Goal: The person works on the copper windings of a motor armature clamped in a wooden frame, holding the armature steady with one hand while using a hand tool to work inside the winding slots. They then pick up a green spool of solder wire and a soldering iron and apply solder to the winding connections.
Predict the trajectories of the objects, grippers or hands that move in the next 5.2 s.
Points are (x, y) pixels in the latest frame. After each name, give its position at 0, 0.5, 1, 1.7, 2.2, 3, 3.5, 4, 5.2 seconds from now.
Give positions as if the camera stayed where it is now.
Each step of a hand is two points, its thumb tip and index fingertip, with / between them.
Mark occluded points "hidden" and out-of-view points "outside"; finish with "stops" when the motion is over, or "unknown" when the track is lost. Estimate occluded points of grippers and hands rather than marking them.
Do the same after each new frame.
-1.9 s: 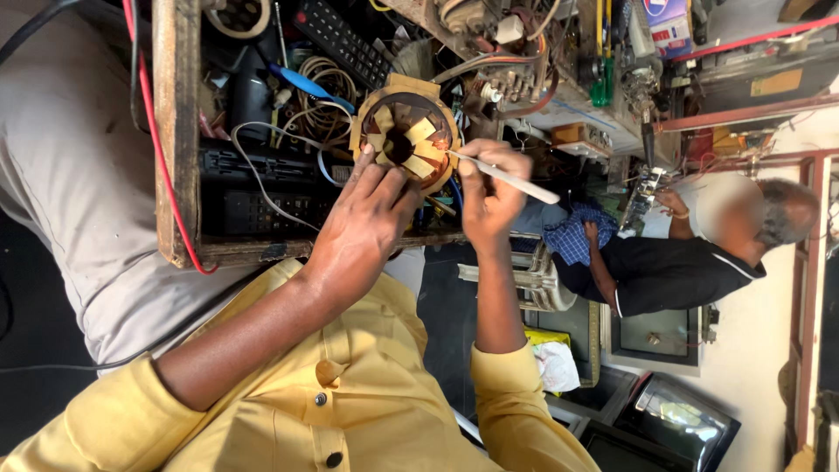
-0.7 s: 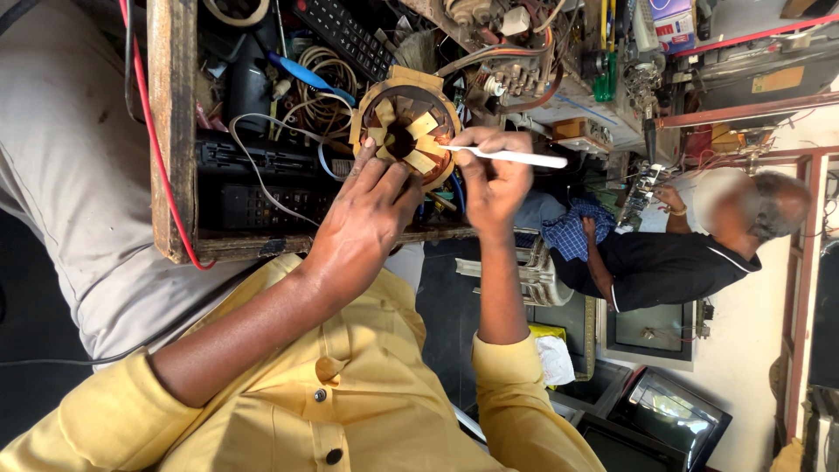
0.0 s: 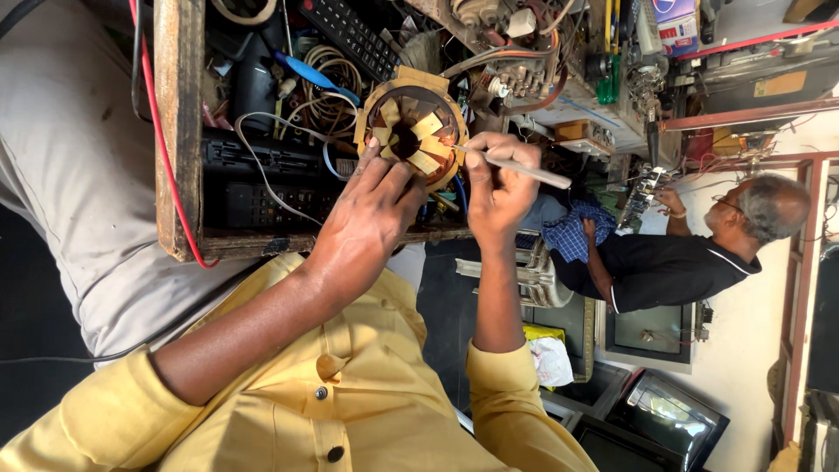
metal tweezers: (507, 164) (504, 159) (510, 164) (511, 161) (514, 137) (520, 143) (519, 150) (509, 133) (490, 147)
right hand: (471, 155)/(495, 153) (464, 152)/(490, 148) (472, 155)/(496, 153) (472, 153)/(494, 150) (473, 134)/(474, 149) (483, 139)/(480, 150) (483, 146)/(482, 145) (489, 130)/(483, 136) (467, 144)/(474, 138)

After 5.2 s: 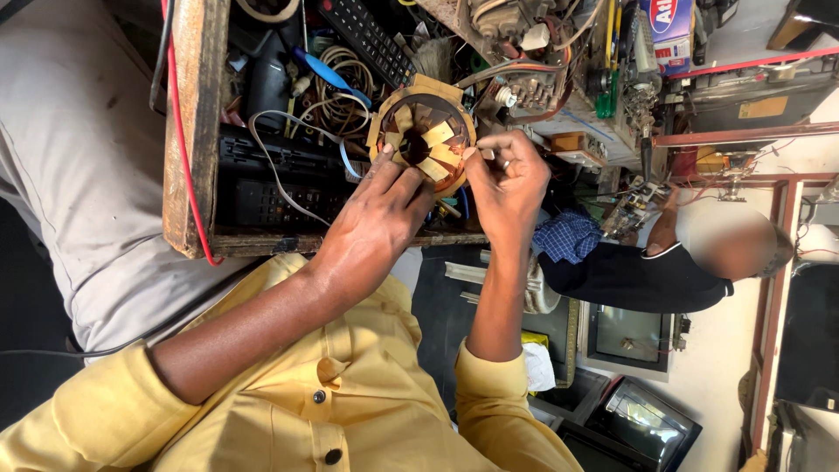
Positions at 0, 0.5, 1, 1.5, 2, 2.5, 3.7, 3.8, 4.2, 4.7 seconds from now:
metal tweezers: (493, 155) (536, 163) (533, 175) (513, 167) (514, 173) (508, 179) (514, 171) (513, 175) (503, 192) (500, 188)
right hand: (470, 150)/(477, 145) (519, 159)/(505, 147) (516, 170)/(531, 148) (490, 165)/(525, 141) (491, 170)/(529, 150) (477, 171)/(519, 161) (479, 168)/(517, 162) (480, 169)/(518, 171) (475, 176)/(511, 189) (473, 171)/(506, 185)

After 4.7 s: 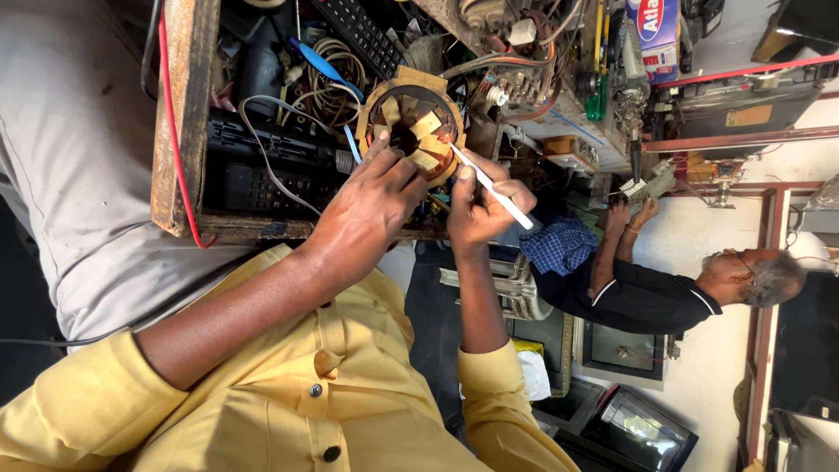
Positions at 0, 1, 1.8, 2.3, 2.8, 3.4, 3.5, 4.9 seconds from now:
metal tweezers: (492, 186) (501, 160) (507, 168) (507, 166) (500, 180) (484, 191) (482, 192) (468, 203)
right hand: (465, 169)/(498, 182) (469, 157)/(498, 152) (483, 163)/(502, 155) (481, 159)/(500, 152) (472, 162)/(492, 166) (465, 175)/(485, 178) (466, 175)/(483, 178) (452, 167)/(467, 176)

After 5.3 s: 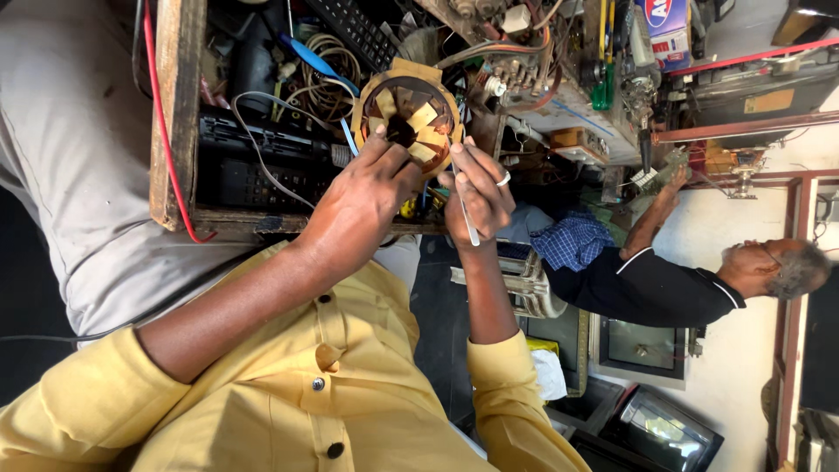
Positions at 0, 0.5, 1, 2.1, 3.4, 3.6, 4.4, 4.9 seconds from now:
metal tweezers: (463, 194) (462, 182) (497, 185) (504, 153) (517, 109) (510, 119) (507, 106) (517, 113)
left hand: (394, 194)/(409, 182) (392, 195)/(410, 182) (390, 198)/(413, 179) (393, 202)/(413, 185) (405, 200)/(418, 181) (411, 202)/(420, 187) stops
right hand: (450, 163)/(460, 169) (451, 159)/(458, 161) (472, 173)/(493, 171) (477, 147)/(502, 142) (487, 121)/(505, 99) (484, 127)/(501, 105) (483, 118)/(496, 99) (493, 122)/(506, 105)

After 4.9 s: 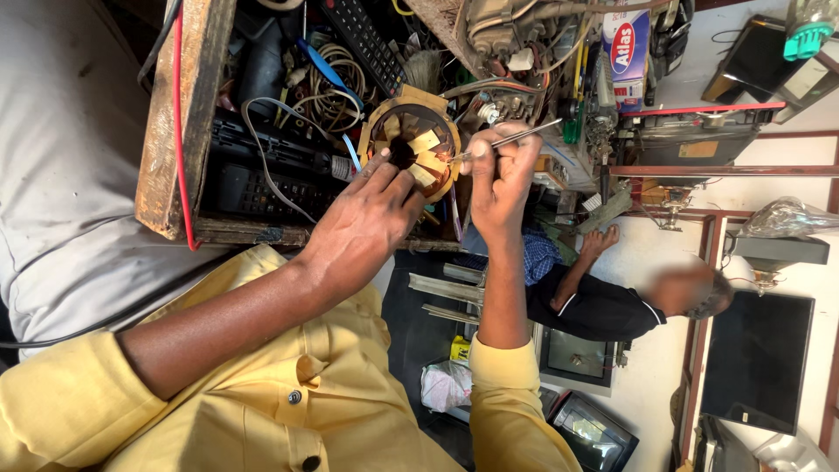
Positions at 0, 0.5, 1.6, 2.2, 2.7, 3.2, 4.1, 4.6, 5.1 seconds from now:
metal tweezers: (505, 140) (502, 136) (498, 123) (500, 138) (499, 144) (505, 149) (512, 149) (508, 164) (502, 172)
right hand: (482, 146)/(495, 131) (479, 143)/(491, 130) (473, 139)/(483, 122) (476, 147)/(490, 133) (473, 151)/(486, 139) (479, 154)/(492, 144) (487, 153)/(500, 142) (477, 163)/(497, 155) (471, 167)/(491, 162)

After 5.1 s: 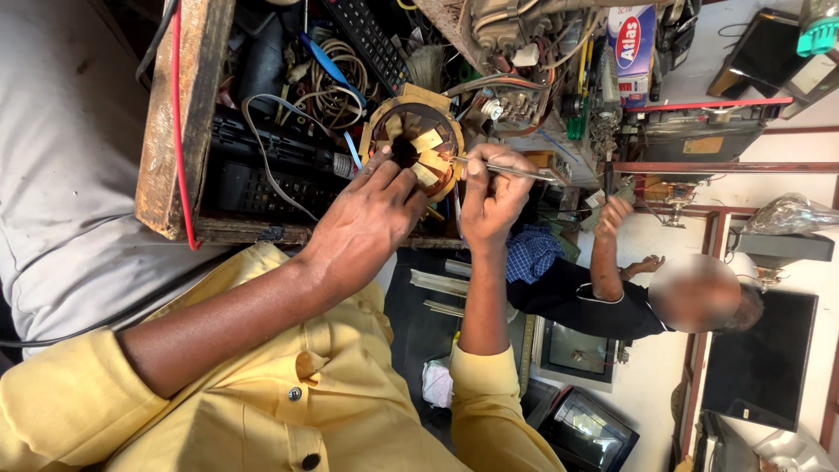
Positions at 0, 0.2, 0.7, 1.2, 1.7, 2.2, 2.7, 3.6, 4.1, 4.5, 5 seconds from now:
metal tweezers: (505, 169) (505, 172) (501, 180) (503, 178) (505, 178) (503, 177) (504, 177) (502, 140) (504, 139) (503, 133) (502, 132)
right hand: (474, 164)/(494, 159) (472, 167)/(493, 163) (475, 173)/(495, 171) (477, 169)/(494, 170) (481, 171)/(498, 170) (479, 171)/(494, 168) (482, 173)/(498, 168) (474, 135)/(481, 137) (482, 135)/(483, 139) (477, 130)/(483, 135) (479, 128)/(483, 133)

